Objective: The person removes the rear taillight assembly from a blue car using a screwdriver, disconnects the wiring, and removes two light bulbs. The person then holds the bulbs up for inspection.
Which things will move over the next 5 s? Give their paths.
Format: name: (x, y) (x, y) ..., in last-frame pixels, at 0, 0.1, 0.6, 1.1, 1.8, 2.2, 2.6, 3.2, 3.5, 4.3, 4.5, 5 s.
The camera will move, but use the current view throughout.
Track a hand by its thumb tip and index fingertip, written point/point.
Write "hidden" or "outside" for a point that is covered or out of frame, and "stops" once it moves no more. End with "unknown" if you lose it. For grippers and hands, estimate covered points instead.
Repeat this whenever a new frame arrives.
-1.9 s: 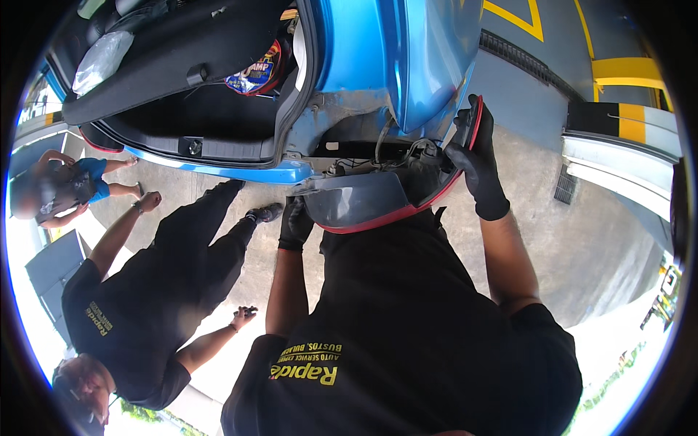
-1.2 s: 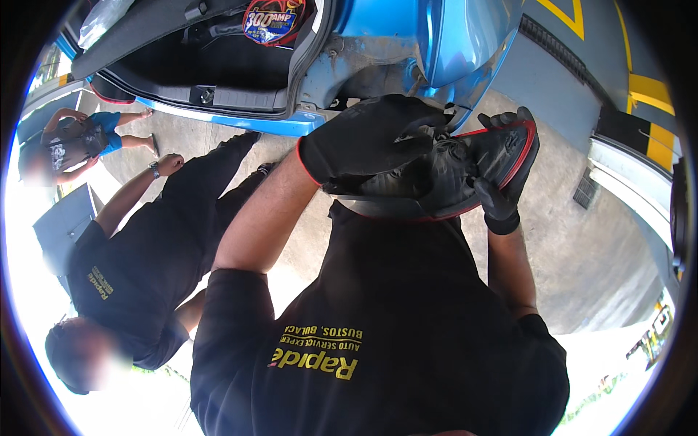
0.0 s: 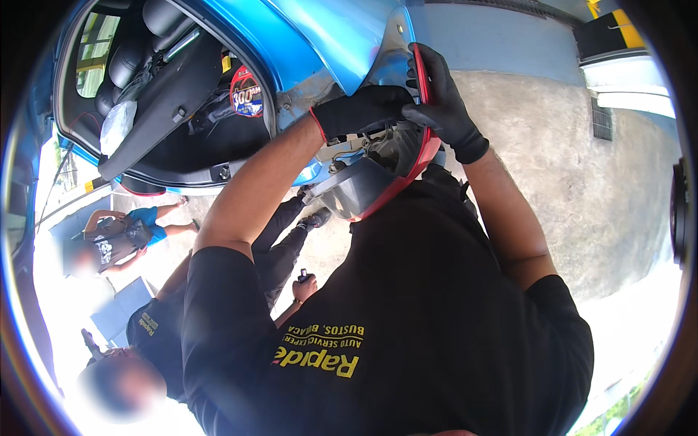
red taillight assembly: (382, 174) (384, 175) (391, 174) (379, 172) (383, 178) (380, 177) (382, 165) (379, 161) (377, 163) (385, 159) (385, 155) (376, 157)
clear glass light bulb: hidden hidden hidden hidden (396, 115) (384, 108) (349, 107) (321, 105) (322, 109) (333, 114) (337, 100) (295, 120)
left hand: (404, 110)/(413, 106) (407, 117)/(411, 108) (404, 120)/(411, 107) (399, 115)/(403, 107) (387, 110)/(396, 101) (352, 104)/(365, 86) (336, 117)/(342, 102) (308, 110)/(321, 91) (323, 111)/(337, 98) (326, 132)/(324, 117) (336, 118)/(341, 100) (277, 136)/(302, 114)
right hand: (402, 110)/(413, 48) (406, 111)/(414, 48) (408, 109)/(414, 49) (398, 108)/(410, 48) (404, 118)/(406, 51) (408, 119)/(408, 54) (404, 109)/(411, 46) (404, 100)/(409, 37) (405, 98)/(406, 36) (409, 96)/(408, 35) (411, 96)/(411, 34) (405, 96)/(414, 33)

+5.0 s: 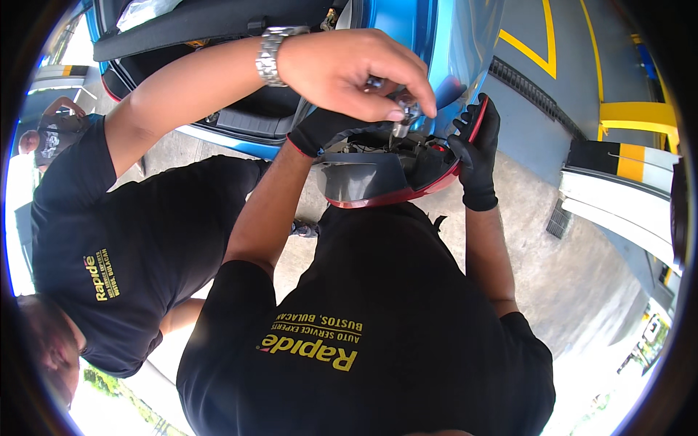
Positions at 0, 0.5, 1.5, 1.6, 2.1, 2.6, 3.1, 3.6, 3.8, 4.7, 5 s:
red taillight assembly: (395, 174) (401, 163) (404, 143) (401, 146) (397, 147) (387, 140) (380, 113) (377, 104) (381, 107) (379, 116) (379, 116)
left hand: (380, 118)/(411, 114) (424, 132)/(428, 123) (445, 120)/(451, 113) (445, 116)/(447, 115) (436, 124)/(443, 124) (328, 90)/(346, 69) (324, 125)/(303, 113) (342, 137)/(307, 110) (339, 135)/(308, 107) (310, 162)/(286, 155) (317, 140)/(307, 127)
right hand: (448, 138)/(480, 95) (442, 125)/(470, 77) (449, 108)/(474, 69) (448, 109)/(474, 70) (445, 111)/(474, 75) (450, 102)/(473, 74) (465, 77)/(465, 69) (468, 69)/(468, 59) (464, 72)/(474, 69) (488, 101)/(486, 88) (498, 36)/(488, 27)

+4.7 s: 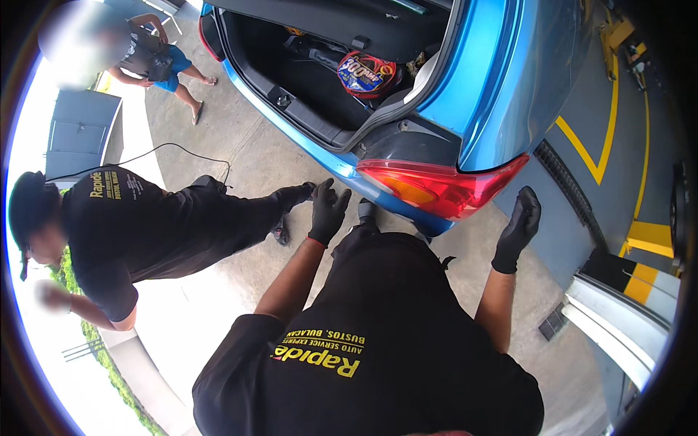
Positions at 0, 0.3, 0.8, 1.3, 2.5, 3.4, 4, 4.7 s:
clear glass light bulb: hidden hidden hidden hidden (146, 333) (268, 227) (249, 218) (231, 210)
left hand: (352, 192)/(334, 177) (368, 183)/(363, 167) (379, 257)/(376, 241) (304, 318)/(301, 327) (304, 301)/(308, 309) (218, 292)/(192, 280) (225, 267)/(213, 257) (204, 245)/(202, 236)
right hand: (525, 200)/(528, 188) (554, 149)/(550, 137) (494, 158)/(514, 149) (449, 201)/(503, 196) (449, 182)/(465, 165) (226, 282)/(200, 265) (229, 273)/(215, 258) (213, 257)/(207, 245)

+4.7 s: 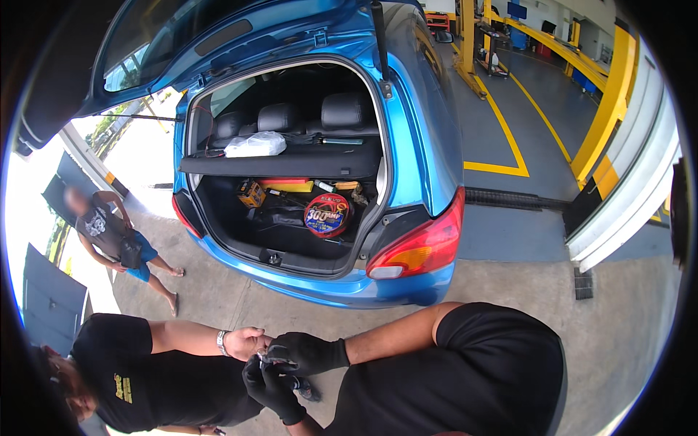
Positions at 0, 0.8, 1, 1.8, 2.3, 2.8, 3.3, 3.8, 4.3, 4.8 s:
clear glass light bulb: (262, 359) (265, 224) (261, 175) (253, 159) (252, 170) (249, 173) (250, 175) (261, 177) (260, 188) (257, 200)
clear glass light bulb: hidden (240, 273) (222, 237) (203, 266) (200, 257) (187, 273) (186, 272) (196, 272) (202, 283) (207, 296)
left hand: (265, 364)/(259, 356) (211, 299)/(209, 279) (195, 295)/(193, 269) (183, 296)/(188, 269) (181, 294)/(185, 268) (177, 293)/(178, 269) (178, 294)/(178, 272) (182, 298)/(183, 275) (195, 304)/(189, 281) (198, 309)/(188, 282)
right hand: (280, 370)/(272, 357) (264, 269)/(246, 241) (258, 241)/(236, 219) (244, 258)/(218, 238) (236, 260)/(217, 230) (226, 272)/(207, 245) (225, 273)/(211, 248) (238, 278)/(222, 246) (240, 297)/(234, 263) (240, 313)/(240, 272)

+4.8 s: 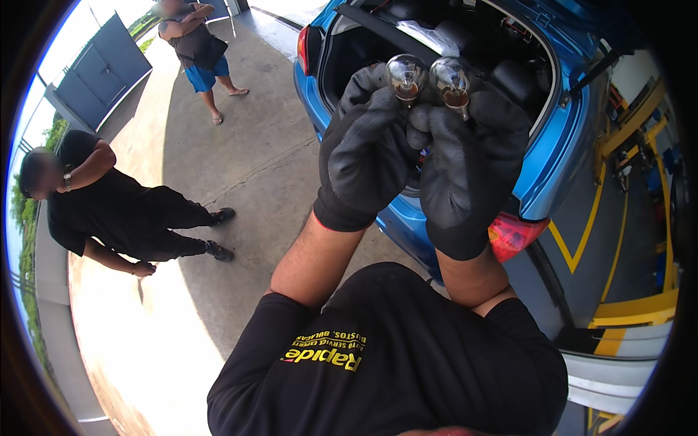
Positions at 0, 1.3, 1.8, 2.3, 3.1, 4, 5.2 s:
clear glass light bulb: (406, 77) (414, 93) (397, 87) (315, 82) (242, 49) (213, 21) (226, 24)
clear glass light bulb: (452, 81) (473, 83) (448, 71) (363, 59) (261, 39) (223, 15) (235, 21)
left hand: (364, 93)/(380, 64) (366, 102)/(384, 81) (352, 101)/(364, 78) (277, 109)/(285, 85) (228, 62)/(232, 57) (204, 30)/(207, 25) (219, 26)/(225, 26)
right hand: (432, 128)/(477, 97) (471, 117)/(464, 89) (466, 101)/(435, 80) (385, 79)/(348, 67) (267, 48)/(260, 43) (224, 21)/(223, 17) (236, 24)/(235, 21)

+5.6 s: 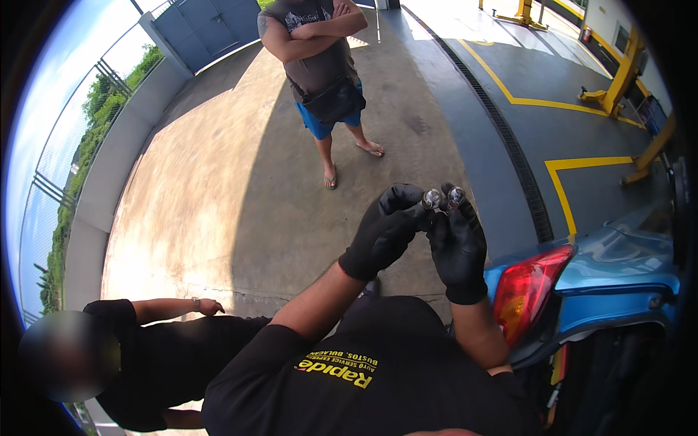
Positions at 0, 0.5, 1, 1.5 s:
clear glass light bulb: (433, 199) (438, 138) (467, 109) (534, 79)
clear glass light bulb: (455, 196) (462, 136) (484, 108) (542, 75)
left hand: (415, 201)/(421, 196) (420, 143)/(425, 133) (455, 117)/(455, 106) (528, 84)/(529, 76)
right hand: (456, 207)/(450, 188) (463, 154)/(460, 141) (484, 114)/(481, 106) (543, 79)/(540, 76)

